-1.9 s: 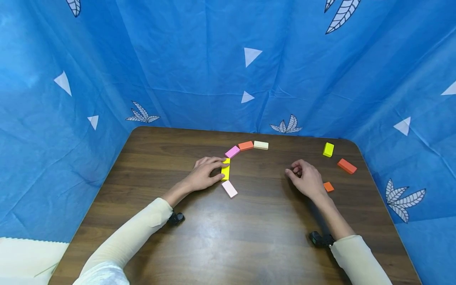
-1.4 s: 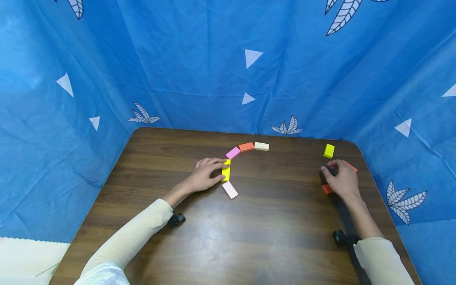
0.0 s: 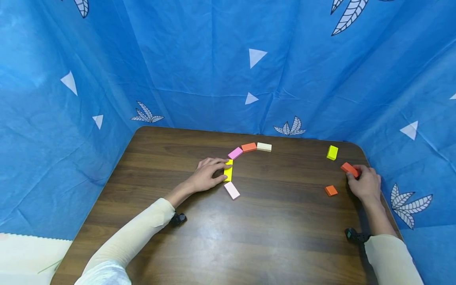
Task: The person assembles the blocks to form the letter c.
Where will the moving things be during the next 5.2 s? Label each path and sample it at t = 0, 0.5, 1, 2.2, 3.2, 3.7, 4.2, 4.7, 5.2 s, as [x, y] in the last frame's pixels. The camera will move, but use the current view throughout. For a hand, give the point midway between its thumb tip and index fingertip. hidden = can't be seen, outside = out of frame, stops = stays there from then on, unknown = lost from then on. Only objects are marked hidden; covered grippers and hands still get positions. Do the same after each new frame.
long red-orange block: [351, 170] [351, 170] [344, 170] [327, 172] [308, 175] [294, 180] [283, 185] [270, 190] [258, 197]
right hand: [356, 171] [357, 171] [349, 171] [331, 174] [311, 178] [296, 183] [285, 188] [271, 194] [258, 201]

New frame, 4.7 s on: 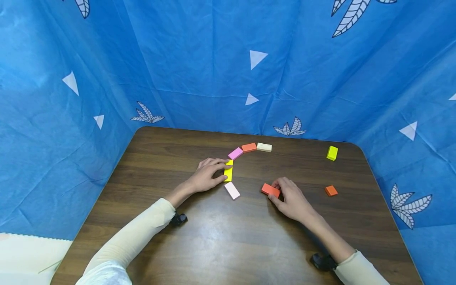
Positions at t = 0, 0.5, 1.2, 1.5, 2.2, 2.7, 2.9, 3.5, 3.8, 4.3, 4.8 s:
long red-orange block: [271, 191] [258, 197] [248, 204] stops
right hand: [271, 194] [258, 201] [248, 208] [247, 207] [249, 205] [280, 183] [300, 171] [336, 156] [338, 154] [338, 156] [337, 158]

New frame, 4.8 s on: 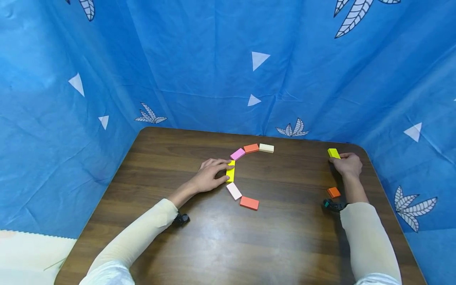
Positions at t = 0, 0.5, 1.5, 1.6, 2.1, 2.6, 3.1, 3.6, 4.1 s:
yellow block: [334, 154] [333, 156] [322, 164] [320, 166] [315, 171] [307, 176] [297, 180] [288, 187] [279, 195]
right hand: [340, 159] [338, 160] [328, 168] [326, 169] [320, 174] [311, 179] [301, 183] [291, 190] [282, 199]

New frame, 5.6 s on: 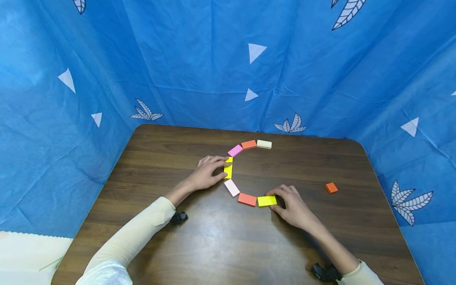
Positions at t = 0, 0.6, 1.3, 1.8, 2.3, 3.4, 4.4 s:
small square orange block: [331, 188] [331, 188] [331, 188] [331, 188] [332, 187] [316, 188] [294, 193]
right hand: [269, 204] [269, 204] [298, 191] [327, 185] [332, 187] [315, 188] [293, 195]

